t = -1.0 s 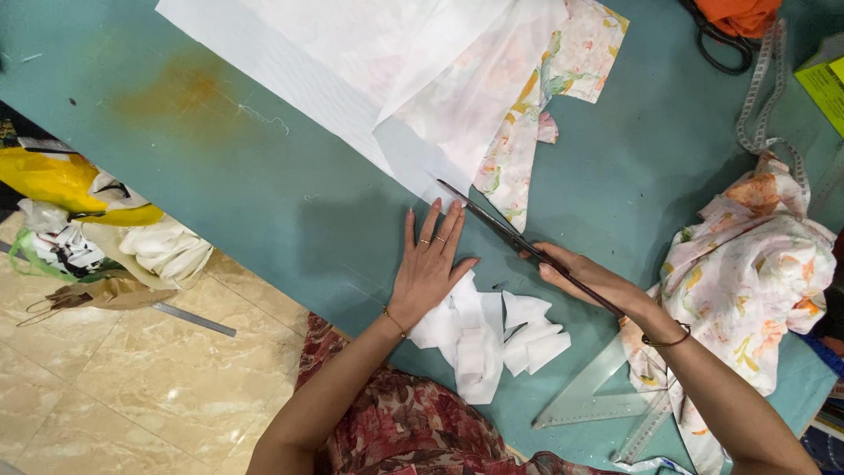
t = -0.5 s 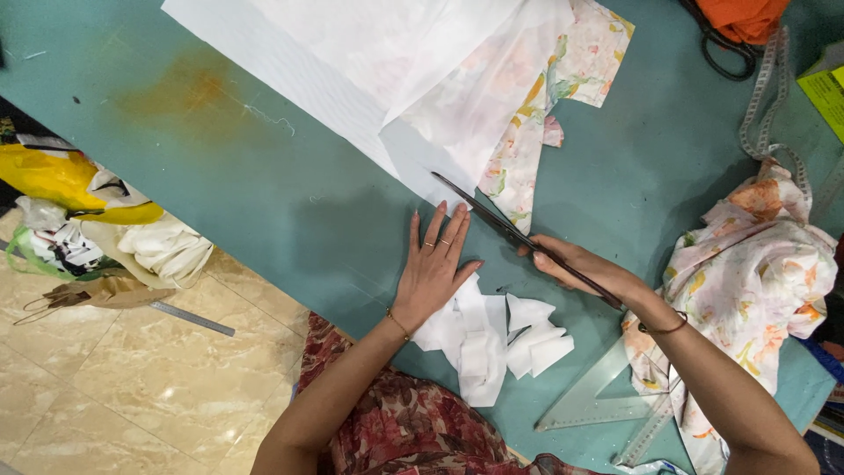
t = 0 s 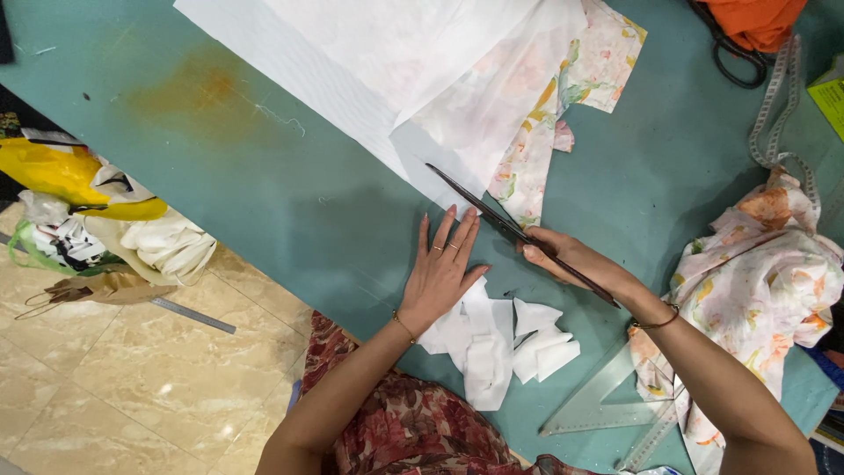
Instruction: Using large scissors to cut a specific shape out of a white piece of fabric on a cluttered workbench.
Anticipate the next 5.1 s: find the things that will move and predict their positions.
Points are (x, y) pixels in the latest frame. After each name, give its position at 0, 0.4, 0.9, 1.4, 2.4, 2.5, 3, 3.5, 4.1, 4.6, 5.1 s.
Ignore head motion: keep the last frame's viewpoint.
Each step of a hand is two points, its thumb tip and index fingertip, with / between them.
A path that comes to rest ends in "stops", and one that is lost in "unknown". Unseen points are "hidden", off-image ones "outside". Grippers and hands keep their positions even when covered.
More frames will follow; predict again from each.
large black-handled scissors: (512, 231) (500, 218) (498, 214) (493, 206) (494, 205) (495, 206) (482, 196) (478, 191) (458, 174) (434, 155) (414, 141)
left hand: (488, 269)/(476, 218) (491, 272)/(480, 223) (493, 273)/(483, 224) (503, 279)/(495, 230) (452, 234)/(428, 185) (452, 235)/(429, 187) (458, 239)/(436, 192) (462, 242)/(440, 197) (465, 244)/(443, 198) (466, 243)/(443, 196) (401, 200)/(375, 150)
right hand: (523, 251)/(520, 251) (510, 239)/(505, 241) (507, 231)/(506, 243) (502, 221)/(498, 228) (504, 226)/(497, 232) (505, 226)/(499, 231) (490, 214)/(486, 224) (487, 208)/(487, 223) (465, 188)/(472, 208) (441, 166)/(451, 190) (421, 151)/(431, 177)

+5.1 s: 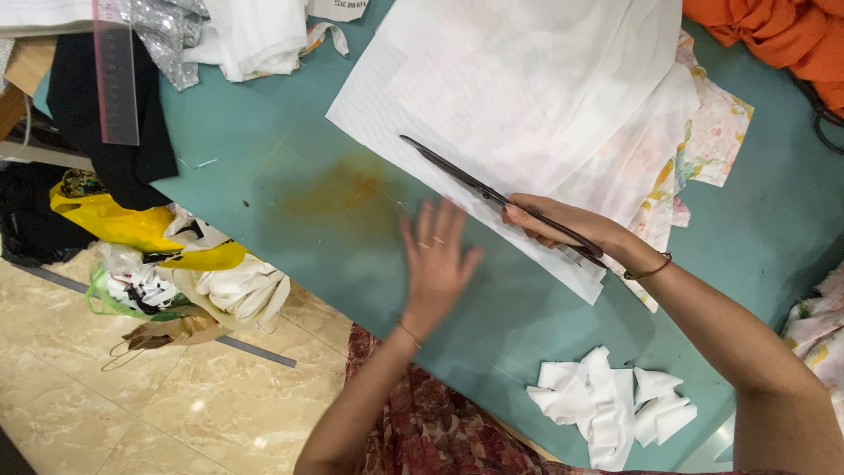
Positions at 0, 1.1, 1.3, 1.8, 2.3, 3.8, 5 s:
large black-handled scissors: (498, 199) (453, 168) (454, 168) (432, 153) (428, 152) (541, 257) (675, 395)
narrow white fabric strip: (462, 205) (462, 205) (462, 205) (462, 205) (462, 205) (462, 205) (534, 335)
left hand: (480, 250)/(458, 206) (378, 161)/(339, 115) (378, 160)/(340, 114) (378, 159)/(338, 113) (379, 158)/(339, 113) (351, 136)/(319, 108) (528, 391)/(541, 378)
right hand: (508, 210)/(511, 230) (460, 176)/(468, 203) (460, 179)/(472, 204) (438, 165)/(453, 192) (429, 168)/(447, 190) (538, 290)/(533, 287) (648, 428)/(685, 415)

